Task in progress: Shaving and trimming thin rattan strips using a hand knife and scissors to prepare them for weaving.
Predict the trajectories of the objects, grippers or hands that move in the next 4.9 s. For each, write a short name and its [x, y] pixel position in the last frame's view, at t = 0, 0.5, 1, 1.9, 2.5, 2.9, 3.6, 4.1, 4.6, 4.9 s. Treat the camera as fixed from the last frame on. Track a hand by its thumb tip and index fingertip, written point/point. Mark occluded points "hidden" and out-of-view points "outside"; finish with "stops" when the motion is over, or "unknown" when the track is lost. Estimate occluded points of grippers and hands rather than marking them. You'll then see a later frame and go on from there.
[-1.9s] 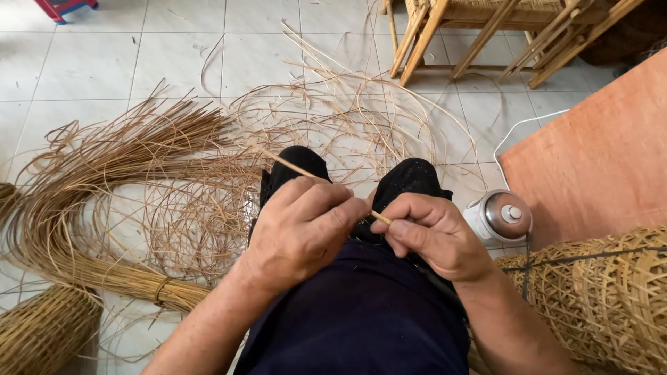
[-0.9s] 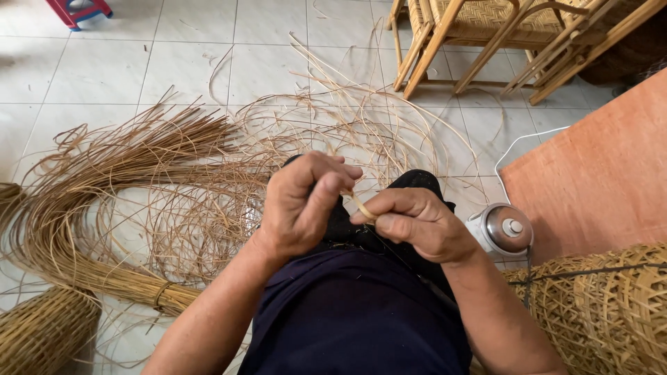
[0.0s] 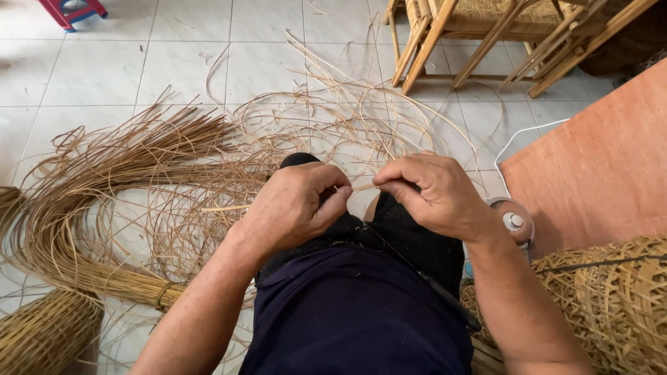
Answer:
thin rattan strip: [361, 189] [350, 190] [361, 188] [379, 214] [381, 214] [371, 228] [349, 241] [291, 233] [320, 182] [333, 162]
black-handled knife: [425, 277] [425, 271] [460, 251] [398, 195] [371, 217] [355, 213] [348, 243] [417, 233] [420, 271] [490, 286]
left hand: [347, 191]/[343, 191] [351, 194]/[350, 195] [360, 194]/[360, 195] [377, 220]/[372, 215] [370, 221]/[363, 225] [372, 235]/[367, 227] [345, 260]/[339, 254] [271, 262]/[270, 264] [314, 193]/[317, 183] [329, 175]/[327, 162]
right hand: [382, 183]/[375, 182] [438, 297]/[436, 267] [477, 302]/[458, 281] [413, 230]/[414, 183] [393, 246]/[388, 201] [376, 243]/[369, 213] [370, 262]/[377, 216] [425, 261]/[429, 233] [425, 261]/[422, 233] [372, 182]/[366, 145]

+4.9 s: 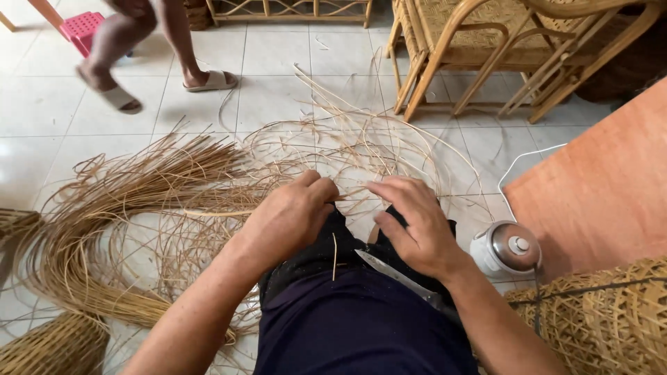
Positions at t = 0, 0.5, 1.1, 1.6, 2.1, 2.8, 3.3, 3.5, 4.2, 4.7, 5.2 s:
thin rattan strip: [336, 198] [356, 236] [336, 235] [331, 247] [326, 249] [331, 252] [330, 257] stops
left hand: [332, 209]/[329, 198] [349, 238]/[349, 238] [348, 257]/[336, 222] [337, 255]/[327, 241] [323, 248]/[315, 238] [330, 257]/[319, 246] [331, 259]/[316, 252] stops
right hand: [372, 216]/[365, 183] [370, 232]/[364, 240] [348, 241]/[342, 244] [345, 256]/[333, 257] [344, 253]/[328, 253] [346, 256]/[333, 261] [347, 262]/[331, 264] [347, 262]/[331, 263] [346, 265]/[330, 266] [348, 266]/[330, 263] [341, 262]/[334, 269]

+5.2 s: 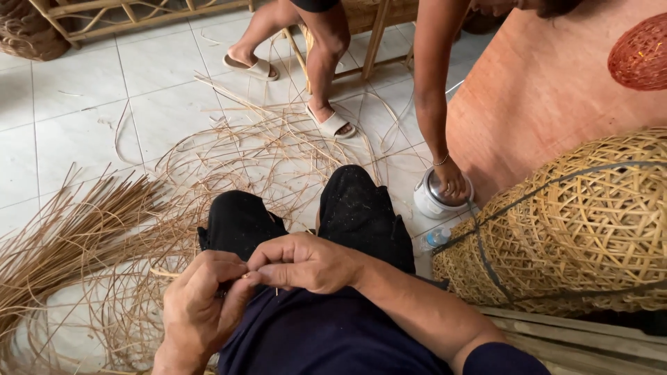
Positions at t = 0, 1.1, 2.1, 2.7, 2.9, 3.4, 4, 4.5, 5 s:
thin rattan strip: [248, 275] [251, 276] [251, 278] [244, 272] [239, 272] [231, 283] [235, 283] [244, 281] [246, 281]
left hand: [256, 275]/[239, 274] [258, 276]/[241, 279] [257, 275]/[240, 278] [233, 264]/[227, 276] [228, 266]/[225, 272] [240, 277]/[219, 274] [242, 277]/[222, 279] [243, 278]/[223, 280] [247, 280]/[224, 283]
right hand: [261, 276]/[257, 285] [262, 279]/[256, 290] [262, 280]/[260, 290] [261, 274]/[243, 276] [262, 274]/[241, 274] [255, 284]/[234, 287] [253, 284]/[238, 290] [255, 296]/[240, 290] [257, 296]/[243, 291]

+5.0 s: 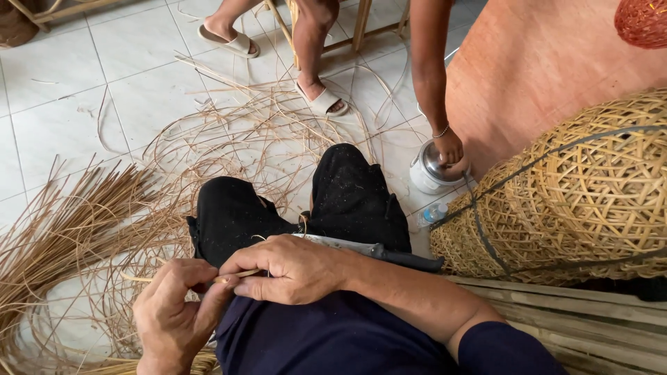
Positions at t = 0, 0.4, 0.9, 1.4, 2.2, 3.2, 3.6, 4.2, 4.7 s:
thin rattan strip: [231, 276] [219, 254] [241, 232] [258, 199] [247, 216] [249, 191] [253, 191] [246, 187] [253, 186]
left hand: [234, 275]/[211, 279] [215, 252]/[219, 257] [239, 250]/[220, 230] [234, 212]/[237, 204] [187, 206]/[219, 208] [225, 178]/[216, 188] [215, 160]/[230, 173] [250, 174]/[247, 180] [239, 198]/[230, 193]
right hand: [242, 291]/[227, 287] [242, 250]/[214, 260] [268, 225]/[250, 237] [289, 194]/[271, 200] [281, 209]/[259, 215] [269, 191]/[256, 194] [271, 197]/[261, 173] [273, 176]/[263, 193] [275, 177]/[259, 193]

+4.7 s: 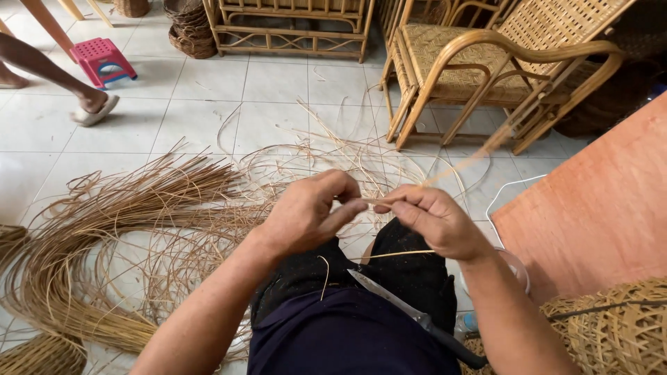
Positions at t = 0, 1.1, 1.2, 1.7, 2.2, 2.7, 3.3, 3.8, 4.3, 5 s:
thin rattan strip: [375, 202] [366, 221] [373, 221] [363, 229] [372, 234] [356, 239] [362, 237] [376, 221] [363, 235] [379, 225]
left hand: [363, 206]/[355, 200] [357, 234]/[357, 197] [381, 232]/[383, 207] [351, 223]/[340, 221] [383, 241]/[376, 228] [350, 218]/[344, 220] [365, 217]/[355, 232] [379, 183]/[379, 206] [359, 185]/[366, 208] [385, 211]/[383, 212]
right hand: [396, 202]/[375, 209] [386, 225]/[379, 243] [383, 223]/[380, 237] [390, 235]/[378, 243] [379, 238]/[370, 238] [379, 248]/[357, 241] [369, 246]/[356, 245] [401, 223]/[381, 223] [395, 240]/[375, 239] [394, 228]/[382, 229]

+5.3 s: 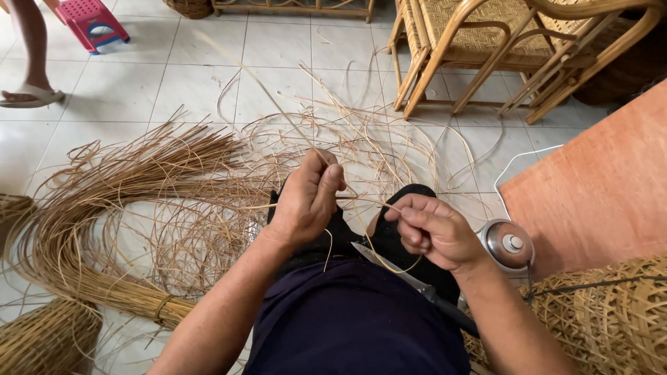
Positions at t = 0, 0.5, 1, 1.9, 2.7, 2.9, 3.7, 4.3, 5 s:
thin rattan strip: [365, 200] [383, 181] [382, 178] [385, 179] [355, 202] [356, 221] [354, 236] [378, 224] [389, 218]
black-handled knife: [421, 288] [421, 288] [421, 288] [421, 288] [421, 288] [421, 288] [421, 288] [417, 291] [451, 262]
left hand: [336, 166]/[341, 179] [366, 131]/[375, 148] [378, 150]/[380, 163] [390, 175]/[383, 177] [308, 182]/[315, 189] [341, 225]/[332, 218] [346, 236]/[350, 244] unknown
right hand: [407, 211]/[392, 214] [410, 182]/[391, 187] [403, 188]/[385, 184] [396, 183]/[386, 196] [431, 199]/[418, 205] [402, 231]/[391, 216] [397, 234]/[393, 213] [427, 312]/[426, 284] [461, 283]/[456, 267]

